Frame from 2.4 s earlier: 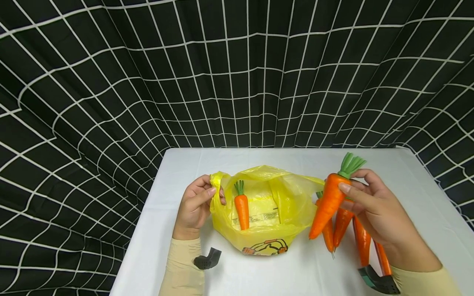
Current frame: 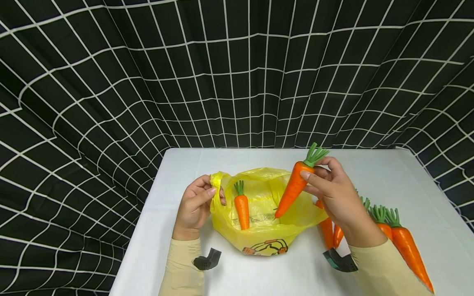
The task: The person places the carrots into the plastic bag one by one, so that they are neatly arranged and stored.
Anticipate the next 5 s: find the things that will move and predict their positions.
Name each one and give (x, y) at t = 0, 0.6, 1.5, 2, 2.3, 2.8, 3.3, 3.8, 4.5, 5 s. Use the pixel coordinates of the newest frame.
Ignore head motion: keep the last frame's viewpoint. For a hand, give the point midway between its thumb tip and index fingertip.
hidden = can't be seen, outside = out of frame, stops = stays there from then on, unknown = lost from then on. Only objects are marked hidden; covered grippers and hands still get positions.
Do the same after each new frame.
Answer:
orange carrot with green top: (295, 185) (286, 189) (274, 198) (268, 202) (268, 203) (266, 206) (258, 207) (251, 213) stops
right hand: (311, 168) (298, 172) (282, 185) (274, 190) (273, 192) (271, 196) (274, 194) (282, 187) (292, 184) (305, 180)

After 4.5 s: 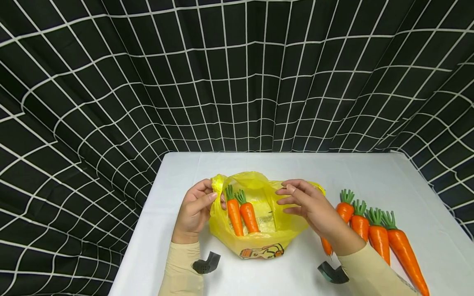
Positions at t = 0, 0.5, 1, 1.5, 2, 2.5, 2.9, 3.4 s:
right hand: (289, 186) (302, 183) (318, 188) (336, 186) (350, 187) (370, 190) (382, 194) (402, 197)

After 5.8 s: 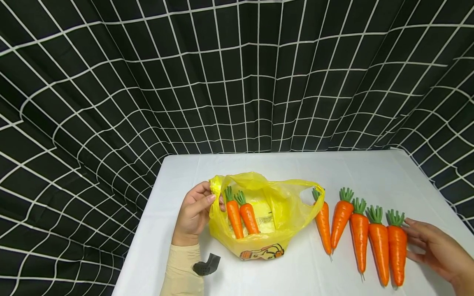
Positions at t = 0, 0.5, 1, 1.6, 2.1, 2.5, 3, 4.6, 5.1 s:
orange carrot with green top: (398, 250) (398, 251) (399, 252) (400, 251) (399, 248) (397, 244) (396, 242) hidden (385, 232)

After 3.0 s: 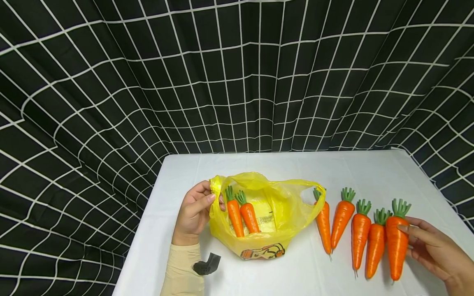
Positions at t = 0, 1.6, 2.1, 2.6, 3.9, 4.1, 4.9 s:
orange carrot with green top: (397, 242) hidden (387, 231) (381, 231) (353, 225) (348, 225) (337, 223)

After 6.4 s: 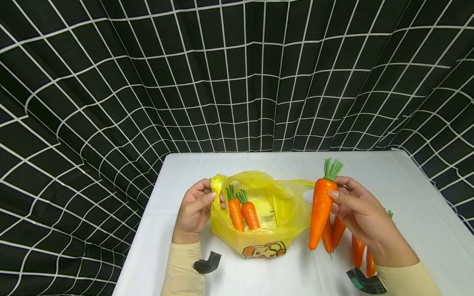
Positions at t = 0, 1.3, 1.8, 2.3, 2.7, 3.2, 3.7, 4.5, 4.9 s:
orange carrot with green top: (321, 208) (305, 200) (299, 197) (292, 196) (287, 198) (284, 199) (283, 201) (283, 203) (270, 212)
right hand: (335, 186) (322, 182) (317, 183) (311, 183) (304, 186) (299, 188) (294, 188) (289, 192) (290, 192)

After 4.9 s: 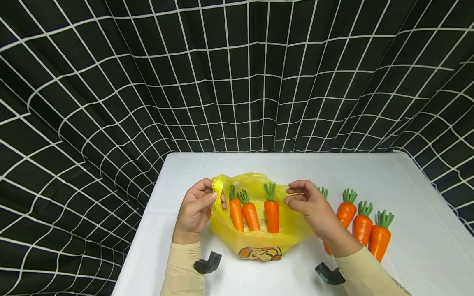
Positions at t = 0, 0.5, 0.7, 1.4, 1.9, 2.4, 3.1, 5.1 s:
right hand: (292, 193) (302, 191) (307, 192) (321, 194) (328, 195) (344, 197) (390, 208) (410, 222)

